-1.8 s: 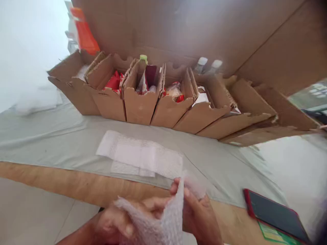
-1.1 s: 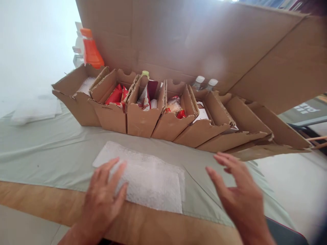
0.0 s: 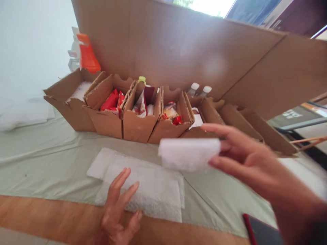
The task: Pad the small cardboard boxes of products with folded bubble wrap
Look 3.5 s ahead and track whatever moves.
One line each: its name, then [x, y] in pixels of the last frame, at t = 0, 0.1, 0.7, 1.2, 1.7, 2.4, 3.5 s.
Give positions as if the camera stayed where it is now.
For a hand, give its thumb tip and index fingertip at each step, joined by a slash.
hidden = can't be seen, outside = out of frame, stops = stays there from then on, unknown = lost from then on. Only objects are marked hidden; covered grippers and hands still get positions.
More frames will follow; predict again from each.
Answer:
bubble wrap sheet: [189, 154] [172, 191] [156, 226] outside outside [144, 180] [142, 176]
left hand: [134, 205]/[140, 185] [143, 215]/[142, 185] [153, 208]/[149, 188] [142, 228]/[152, 242] outside [107, 156]/[99, 137] [138, 194]/[143, 177]
right hand: [206, 152]/[199, 131] [188, 185]/[177, 160] [168, 191]/[161, 184] outside/[185, 191] [188, 237]/[178, 205] [177, 179]/[185, 167] [153, 101]/[152, 102]

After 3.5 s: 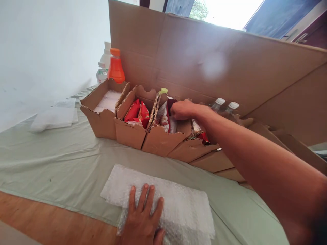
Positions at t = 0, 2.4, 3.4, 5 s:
bubble wrap sheet: [173, 122] [201, 244] [160, 203] outside
bubble wrap sheet: [108, 101] [108, 101] [108, 101] [166, 207]
left hand: [156, 219]/[163, 199] [142, 225]/[138, 214] [132, 150]/[140, 139] [177, 198]/[159, 204]

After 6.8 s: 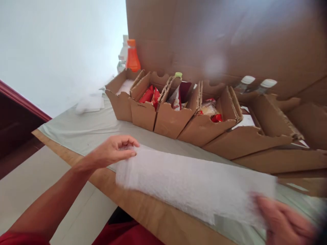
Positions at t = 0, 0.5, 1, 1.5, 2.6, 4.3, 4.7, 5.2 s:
stack of bubble wrap sheets: [170, 178] [170, 178] [170, 178] [170, 178] [170, 178] [147, 169] [64, 74] [88, 106]
bubble wrap sheet: [192, 185] [172, 174] [172, 174] hidden hidden hidden hidden hidden
bubble wrap sheet: [126, 87] [126, 85] [128, 87] [164, 183] [170, 175] hidden hidden hidden
left hand: [136, 155]/[139, 151] [120, 83]/[126, 84] [135, 79]/[131, 81] [150, 185]/[145, 187] [156, 165]/[160, 148] [127, 175]/[131, 169] [62, 90]/[64, 93] [91, 112]/[87, 100]

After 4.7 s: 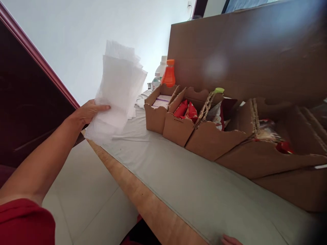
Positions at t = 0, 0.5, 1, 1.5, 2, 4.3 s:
stack of bubble wrap sheets: [117, 92] [124, 116] [122, 123] stops
left hand: [115, 105]/[111, 106] [126, 122]/[123, 111] [129, 133]/[131, 120] [205, 225]/[223, 217] [207, 237]/[222, 226] outside/[310, 228]

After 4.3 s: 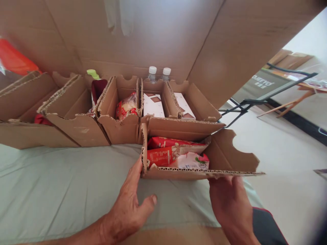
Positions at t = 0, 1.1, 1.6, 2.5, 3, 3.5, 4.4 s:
bubble wrap sheet: hidden outside outside outside [63, 225] [65, 219] [70, 217]
small cardboard box of red snack packets: [192, 151] [168, 146] stops
left hand: [150, 196]/[144, 157] [22, 194]/[35, 179] outside outside [66, 236]/[76, 204] outside/[71, 228] [74, 211]/[78, 197]

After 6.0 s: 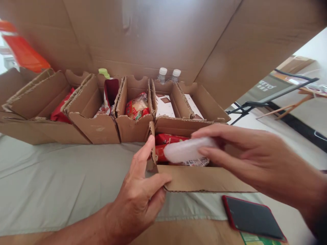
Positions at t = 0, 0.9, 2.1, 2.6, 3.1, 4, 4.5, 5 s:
bubble wrap sheet: [190, 150] [165, 160] [165, 160] [165, 160] [165, 160] hidden hidden hidden
small cardboard box of red snack packets: [199, 160] [196, 151] [157, 180] [242, 212] [246, 156] [231, 123] [230, 124] [243, 123]
left hand: [157, 180]/[172, 180] [146, 178]/[135, 146] outside/[95, 202] outside/[178, 211] [214, 195]/[204, 161] [189, 202]/[199, 196] [191, 203]/[202, 197] [189, 204]/[198, 197]
right hand: [199, 143]/[191, 138] [278, 174]/[283, 156] [189, 184]/[181, 165] unknown

